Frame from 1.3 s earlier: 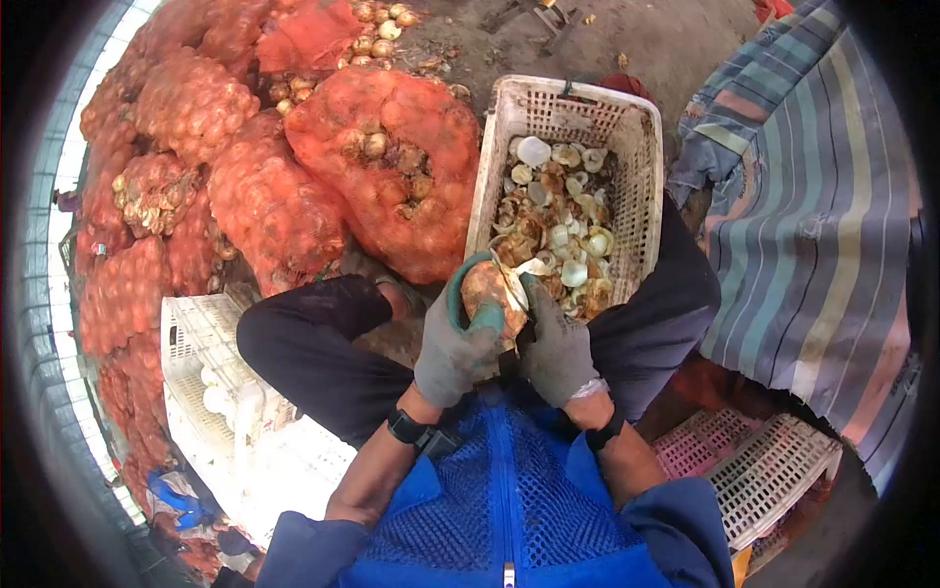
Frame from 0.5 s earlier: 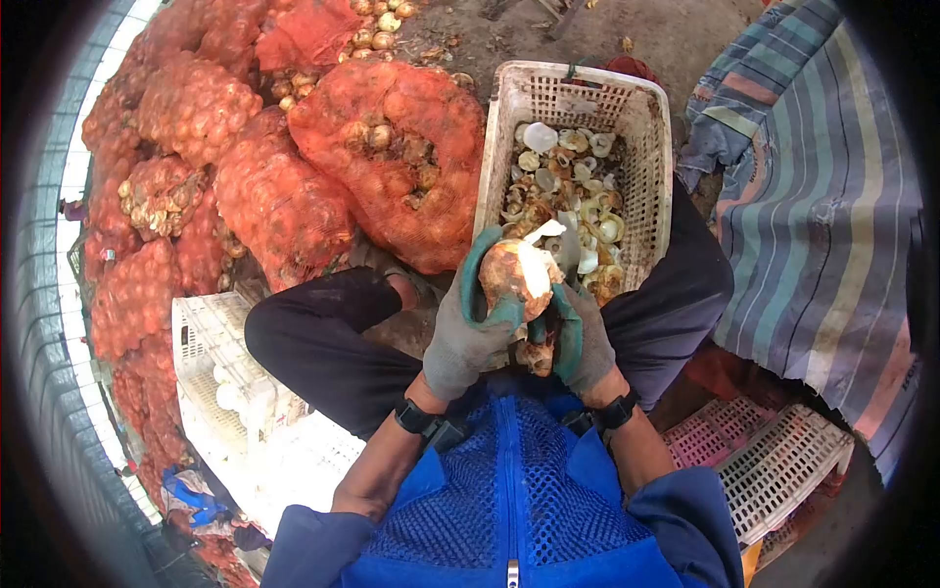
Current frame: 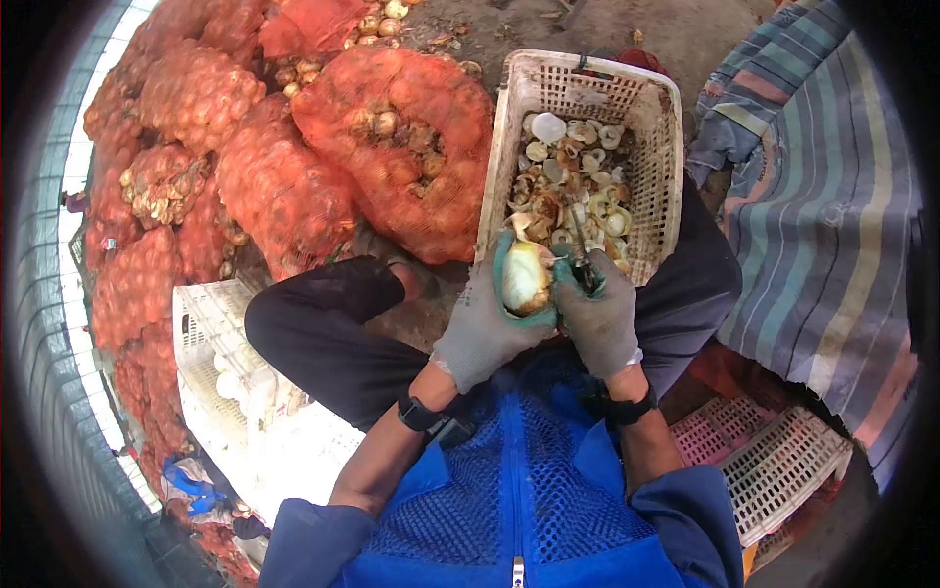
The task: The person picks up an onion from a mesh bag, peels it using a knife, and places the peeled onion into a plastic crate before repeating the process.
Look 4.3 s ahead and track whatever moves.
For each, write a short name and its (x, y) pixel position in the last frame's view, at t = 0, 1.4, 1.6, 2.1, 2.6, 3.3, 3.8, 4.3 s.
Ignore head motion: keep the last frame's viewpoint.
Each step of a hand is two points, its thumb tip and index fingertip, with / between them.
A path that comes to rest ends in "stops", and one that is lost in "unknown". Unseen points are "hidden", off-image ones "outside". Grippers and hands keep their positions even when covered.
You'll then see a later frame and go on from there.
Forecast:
onion: (526, 278) (488, 257) (491, 247) (499, 263) (477, 247) (482, 282) (512, 281) (513, 297)
small knife: (582, 250) (541, 301) (540, 290) hidden hidden (538, 250) (551, 293) hidden
left hand: (559, 318)/(519, 239) (507, 284)/(498, 239) (507, 263)/(496, 234) (538, 294)/(475, 210) (495, 255)/(468, 226) (480, 286)/(500, 258) (510, 308)/(505, 263) (482, 274)/(516, 263)
right hand: (554, 280)/(564, 256) (538, 310)/(531, 297) (530, 301)/(527, 305) (545, 319)/(532, 335) (521, 308)/(524, 296) (525, 277)/(519, 275) (524, 305)/(524, 284) (587, 224)/(572, 235)

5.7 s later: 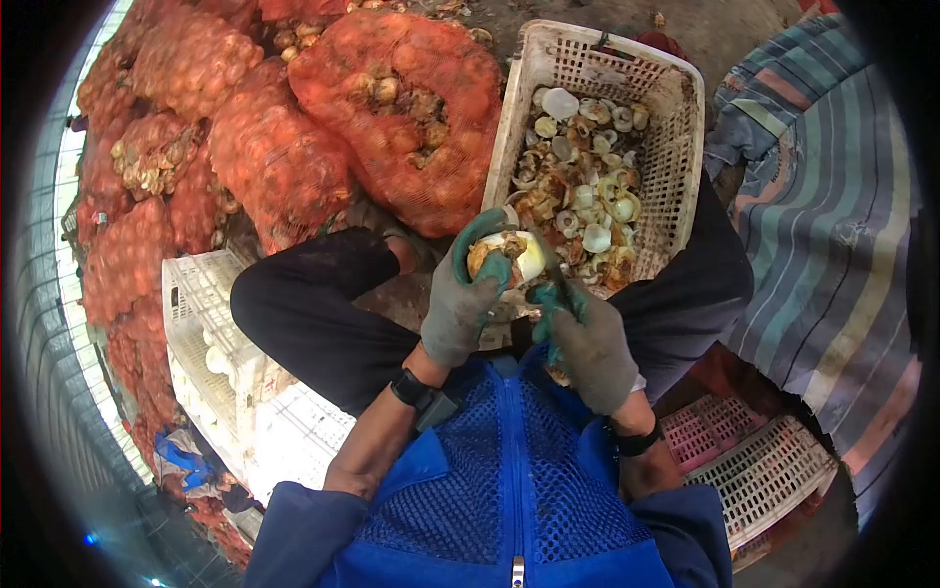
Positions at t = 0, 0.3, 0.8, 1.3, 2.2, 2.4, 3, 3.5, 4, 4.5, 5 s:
onion: (507, 259) (497, 255) (491, 250) (493, 252) (507, 256) (500, 256) (515, 262) (519, 275) (503, 254) stops
small knife: (555, 273) (534, 276) (527, 257) (550, 231) (584, 216) (551, 218) (595, 198) (594, 193) (585, 222) (523, 253) (530, 254)
left hand: (502, 267)/(499, 218) (497, 255)/(485, 217) (483, 249)/(481, 212) (491, 254)/(485, 220) (508, 261)/(500, 229) (501, 262)/(496, 231) (518, 277)/(515, 228) (514, 265)/(530, 251) (473, 254)/(503, 224) (481, 248)/(505, 228) (495, 252)/(510, 224)
right hand: (548, 318)/(542, 305) (537, 314)/(535, 304) (525, 283)/(535, 236) (544, 256)/(546, 247) (549, 235)/(544, 236) (532, 250)/(529, 254) (576, 236)/(556, 240) (570, 241)/(556, 246) (566, 247)/(579, 238) (519, 281)/(535, 231) (526, 280)/(540, 233)

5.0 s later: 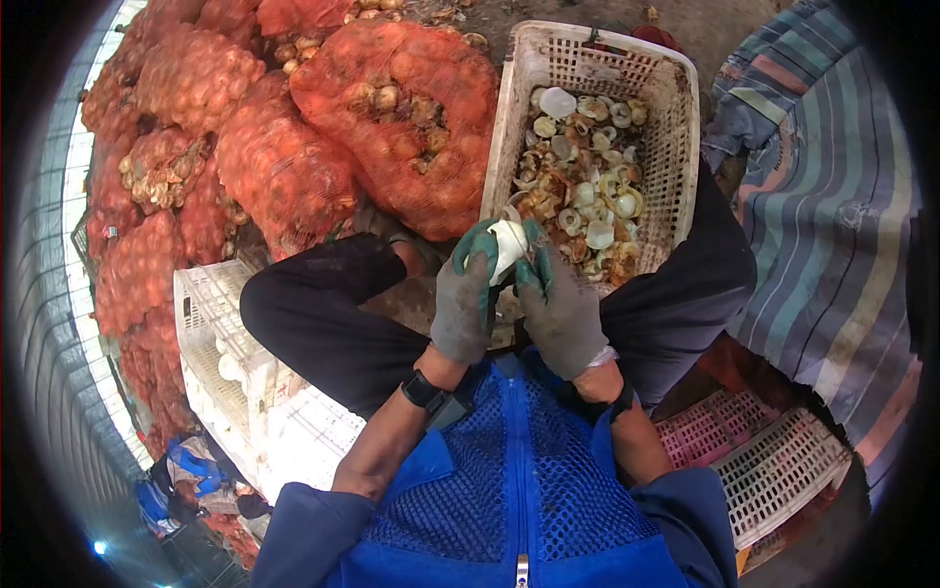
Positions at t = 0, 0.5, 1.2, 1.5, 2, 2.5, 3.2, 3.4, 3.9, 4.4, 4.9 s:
onion: (502, 248) (511, 253) (524, 260) (515, 266) (524, 286) (518, 266) (498, 260) (493, 249) (495, 240) (499, 249) (489, 257)
small knife: (526, 250) (554, 241) (590, 230) (591, 226) (591, 215) (587, 226) (606, 219) (572, 220) (530, 244) (574, 219) (538, 258)
left hand: (489, 249)/(505, 222) (487, 255)/(508, 223) (509, 249)/(520, 229) (508, 261)/(519, 236) (494, 275)/(528, 243) (492, 254)/(509, 232) (446, 243)/(504, 226) (440, 241)/(495, 215) (447, 237)/(496, 210) (449, 238)/(503, 217) (469, 260)/(488, 213)
right hand: (523, 277)/(536, 229) (545, 266)/(546, 236) (554, 265)/(563, 253) (552, 261)/(562, 254) (566, 243)/(577, 251) (552, 257)/(558, 257) (583, 241)/(589, 231) (562, 267)/(563, 237) (522, 285)/(524, 258) (566, 252)/(563, 238) (531, 300)/(551, 235)

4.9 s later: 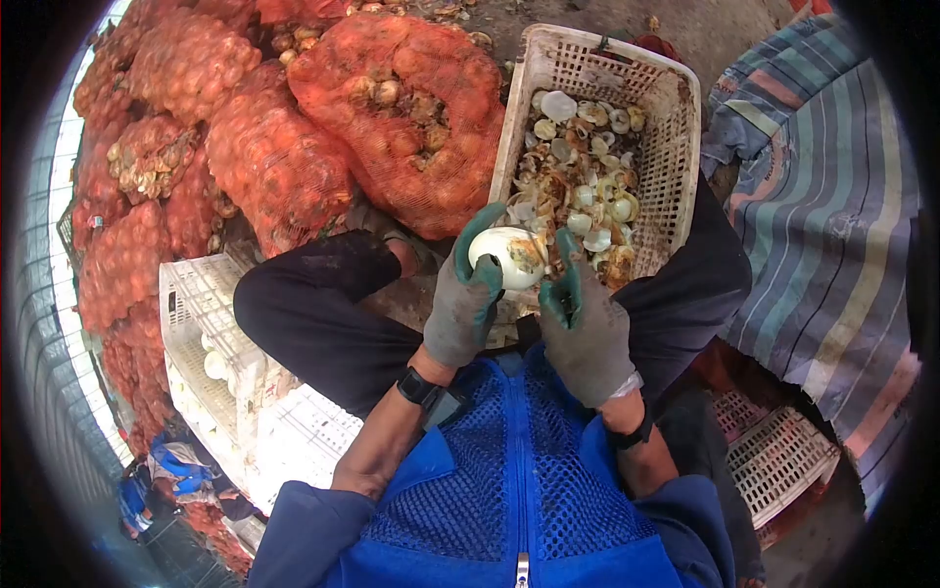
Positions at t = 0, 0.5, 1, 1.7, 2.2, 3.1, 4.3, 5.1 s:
onion: (507, 257) (501, 258) (489, 243) (488, 261) (521, 260) (497, 264) (520, 262) (519, 262)
small knife: (554, 259) (516, 268) (498, 249) (558, 236) (595, 228) (582, 272) (535, 267) (599, 243)
left hand: (492, 259)/(502, 213) (501, 256)/(493, 215) (495, 248)/(485, 204) (472, 266)/(480, 212) (503, 270)/(504, 209) (448, 243)/(508, 212) (518, 267)/(518, 224) (521, 291)/(514, 247)
right hand: (546, 301)/(568, 237) (532, 316)/(550, 250) (515, 285)/(531, 233) (544, 266)/(532, 248) (566, 263)/(549, 246) (560, 298)/(579, 249) (548, 294)/(566, 244) (579, 270)/(599, 224)

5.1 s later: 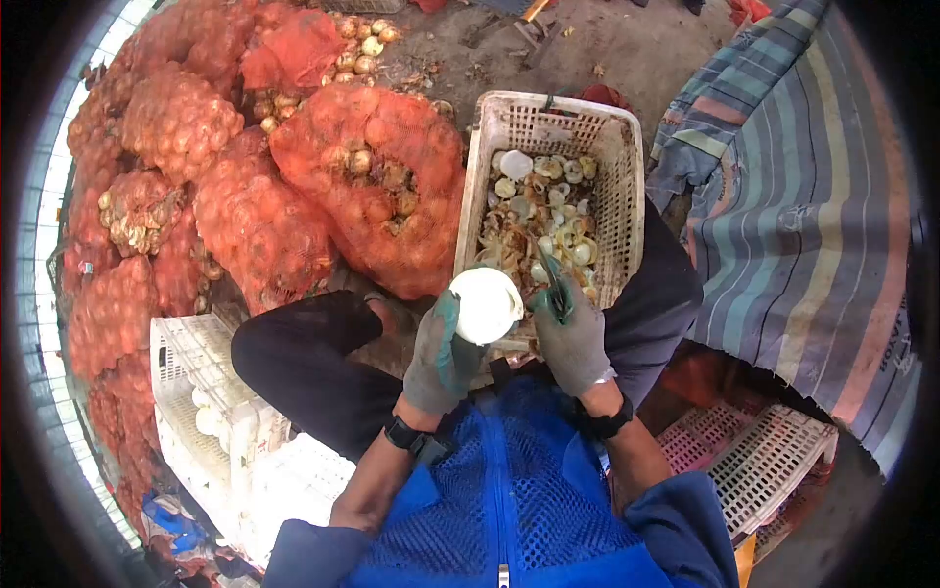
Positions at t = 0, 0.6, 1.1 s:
onion: (483, 306) (495, 322) (485, 313)
left hand: (488, 331)/(477, 294) (507, 319)/(520, 294) (442, 287)/(502, 276)

